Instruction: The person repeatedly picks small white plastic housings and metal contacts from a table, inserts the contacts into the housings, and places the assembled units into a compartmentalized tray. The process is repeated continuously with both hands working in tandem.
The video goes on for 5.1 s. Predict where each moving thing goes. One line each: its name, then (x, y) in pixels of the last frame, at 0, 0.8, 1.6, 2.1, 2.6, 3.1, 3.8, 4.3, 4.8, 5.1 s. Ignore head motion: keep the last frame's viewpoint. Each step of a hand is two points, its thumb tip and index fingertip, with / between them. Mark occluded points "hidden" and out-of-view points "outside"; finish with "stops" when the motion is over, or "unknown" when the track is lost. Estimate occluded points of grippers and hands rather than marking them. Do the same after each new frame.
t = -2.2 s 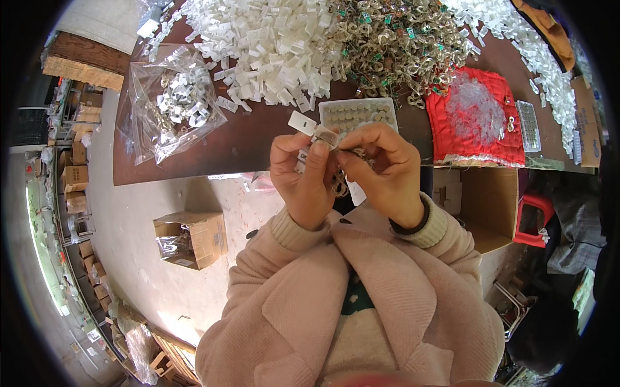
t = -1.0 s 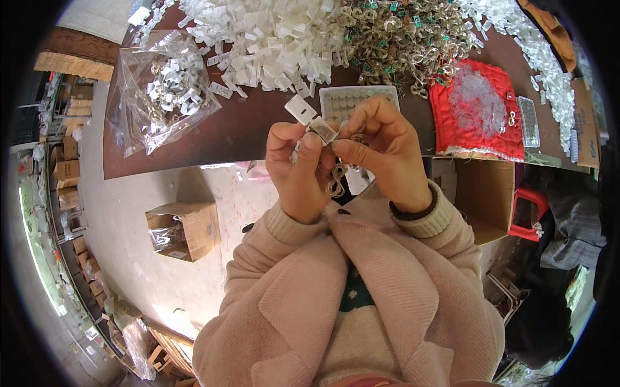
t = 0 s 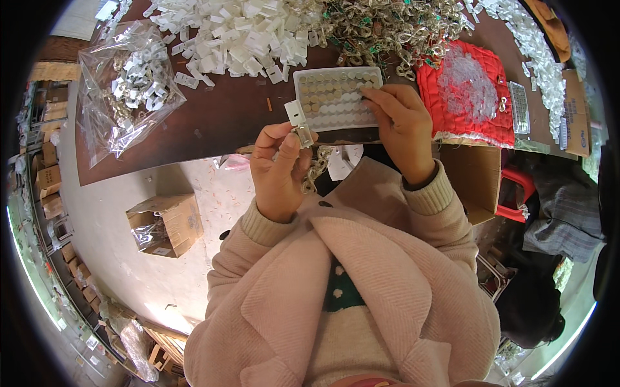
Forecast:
white hinged plastic housing: (299, 123) (314, 111) (287, 126) (285, 123) (311, 127) (320, 118) (315, 131) (346, 139) (363, 138) (359, 131)
coiled LED wire with circuit board: (318, 160) (336, 146) (309, 165) (308, 154) (322, 155) (331, 163) (322, 177) (351, 170) (366, 169) (363, 162)
left hand: (291, 137)/(290, 127) (302, 127)/(302, 116) (279, 139)/(281, 131) (276, 135)/(276, 126) (299, 123)/(304, 121) (305, 134)/(310, 127) (288, 124)/(314, 113) (327, 127)/(346, 123) (360, 138)/(362, 138) (354, 130)/(357, 122)
right hand: (373, 103)/(368, 90) (343, 116)/(341, 105) (314, 155)/(298, 132) (323, 114)/(317, 107) (326, 132)/(318, 123) (336, 106)/(325, 95) (327, 141)/(324, 132) (371, 170)/(364, 147) (436, 87)/(438, 84) (452, 87)/(451, 82)

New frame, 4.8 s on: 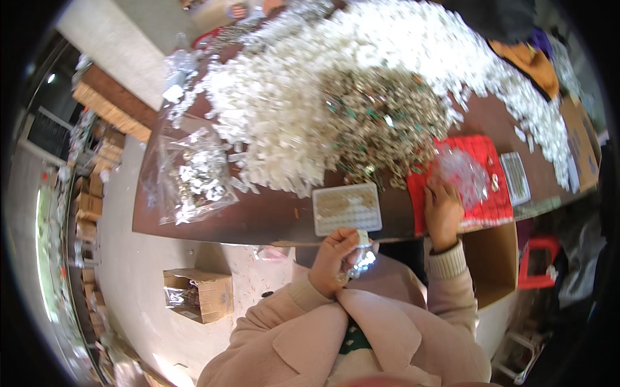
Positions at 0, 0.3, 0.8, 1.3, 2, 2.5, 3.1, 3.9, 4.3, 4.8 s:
white hinged plastic housing: (362, 238) (358, 233) (330, 245) (327, 243) (332, 240) (315, 240) (329, 233) hidden hidden hidden
coiled LED wire with circuit board: (364, 261) (360, 256) (335, 266) (323, 265) (327, 261) (320, 259) (335, 253) (329, 265) hidden hidden
coiled LED wire with circuit board: hidden hidden hidden hidden hidden (377, 167) (349, 219) (331, 230) stops
left hand: (360, 238)/(362, 238) (354, 232)/(357, 227) (323, 236)/(333, 231) (321, 237)/(323, 232) (324, 237)/(329, 233) (312, 228)/(319, 227) (341, 235)/(340, 219) (323, 229)/(330, 229) (184, 158)/(176, 155) (263, 197)/(256, 186)
right hand: (429, 187)/(431, 184) (435, 186)/(433, 182) (341, 245)/(328, 234) (338, 244)/(333, 235) (342, 243)/(341, 237) (389, 165)/(380, 156) (370, 233)/(353, 215) (339, 239)/(330, 225) (343, 232)/(339, 223) (340, 236)/(336, 228)

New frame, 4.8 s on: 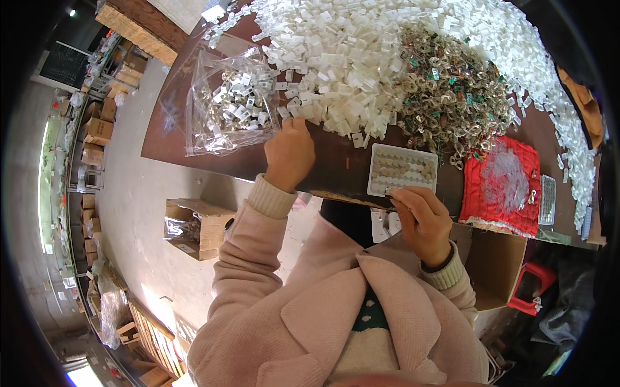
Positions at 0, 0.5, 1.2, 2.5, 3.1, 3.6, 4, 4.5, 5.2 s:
white hinged plastic housing: hidden hidden (319, 138) (372, 189) (369, 184) (365, 181) (360, 173) (370, 176) (388, 180)
coiled LED wire with circuit board: (390, 194) (386, 199) (385, 200) (405, 210) (403, 207) (389, 207) (376, 200) (375, 203) (390, 209)
left hand: (306, 137)/(301, 122) (303, 140)/(297, 124) (322, 143)/(315, 134) (371, 208)/(365, 193) (371, 203)/(359, 191) (361, 199)/(351, 186) (353, 188)/(351, 177) (359, 189)/(360, 178) (377, 195)/(380, 184)
right hand: (397, 201)/(397, 192) (392, 203)/(391, 194) (391, 208)/(392, 197) (391, 207)/(392, 197) (383, 206)/(389, 192) (378, 210)/(392, 201) (404, 202)/(408, 190) (430, 181)/(431, 173) (400, 201)/(399, 187)

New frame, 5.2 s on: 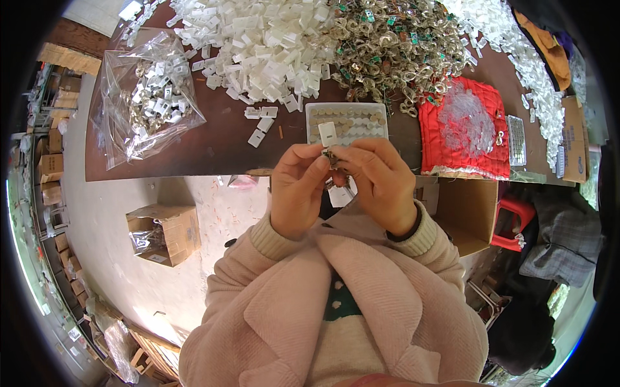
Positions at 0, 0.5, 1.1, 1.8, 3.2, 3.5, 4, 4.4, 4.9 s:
white hinged plastic housing: (329, 143) (325, 158) (305, 155) (297, 149) (313, 149) (337, 163) (328, 168) (325, 172) (348, 171)
coiled LED wire with circuit board: (338, 176) (328, 191) (310, 182) hidden hidden (339, 197) (328, 197) (326, 198) (347, 198)
left hand: (319, 163)/(321, 149) (310, 174)/(314, 163) (297, 169)/(297, 158) (290, 161)/(288, 153) (303, 158)/(309, 152) (320, 168)/(327, 162) (305, 161)/(325, 146) (313, 166)/(326, 160) (332, 171)/(340, 163)
right hand: (348, 165)/(342, 149) (333, 171)/(331, 161) (320, 166)/(312, 156) (325, 149)/(322, 136) (324, 181)/(321, 168) (342, 151)/(335, 141) (342, 185)/(333, 168) (344, 185)/(341, 173) (449, 142)/(451, 134)

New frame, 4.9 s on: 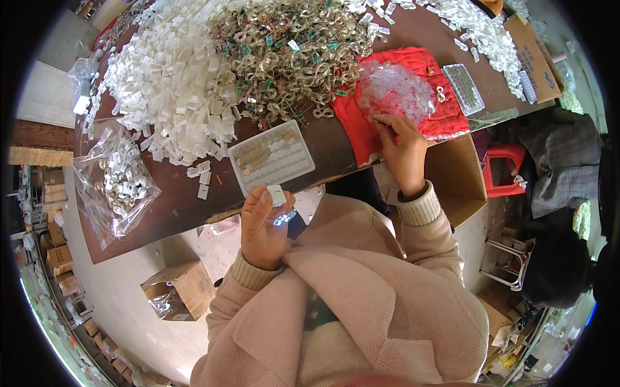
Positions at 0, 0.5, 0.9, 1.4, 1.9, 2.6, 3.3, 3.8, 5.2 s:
white hinged plastic housing: (276, 195) (280, 197) (283, 197) (271, 203) (259, 208) (191, 225) (205, 219) (216, 214) (239, 206)
coiled LED wire with circuit board: (284, 219) (286, 221) (294, 216) (280, 222) (266, 225) (204, 241) (217, 238) (227, 235) hidden
white hinged plastic housing: (199, 169) (199, 169) (199, 169) (199, 169) (199, 169) (199, 169) (199, 189) (224, 206) (242, 188)
coiled LED wire with circuit board: hidden hidden hidden hidden hidden hidden hidden (259, 121) (266, 190)
left hand: (261, 201)/(267, 190) (265, 196)/(272, 189) (270, 200)/(274, 189) (259, 207)/(257, 197) (250, 212)/(249, 202) (186, 222)/(192, 210) (182, 207)/(192, 204) (218, 207)/(226, 198) (251, 199)/(245, 182)
right hand: (379, 125)/(377, 115) (379, 112)/(377, 104) (351, 135)/(345, 130) (279, 192)/(275, 186) (271, 199)/(264, 196) (228, 189)/(208, 182) (225, 185)/(212, 180) (265, 130)/(254, 118) (275, 185)/(261, 175)

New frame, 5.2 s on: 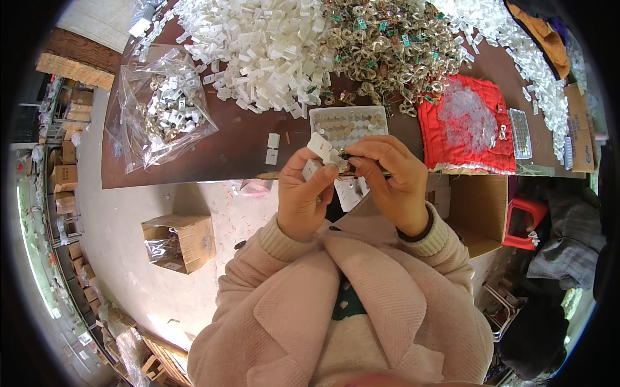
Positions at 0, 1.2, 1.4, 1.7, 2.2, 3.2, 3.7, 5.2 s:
white hinged plastic housing: (311, 169) (298, 180) (300, 181) (293, 180) (297, 179) (291, 170) (295, 174) (297, 167)
white hinged plastic housing: (326, 152) (318, 150) (320, 151) (311, 152) (316, 154) (309, 147) (315, 148) (316, 148)
coiled LED wire with circuit board: (351, 162) (357, 174) (361, 174) (354, 172) (339, 182) (329, 181) (330, 187) (322, 189)
left hand: (328, 166)/(325, 148) (325, 169)/(310, 156) (324, 170)/(309, 159) (315, 172)/(302, 163) (315, 175)/(307, 162) (302, 162)/(303, 154) (312, 166)/(309, 156) (312, 159)/(314, 150)
right hand: (359, 160)/(353, 145) (340, 174)/(337, 155) (344, 172)/(347, 158) (335, 173)/(344, 156) (337, 180)/(330, 161) (346, 142)/(341, 132) (335, 168)/(325, 152) (333, 174)/(324, 155)

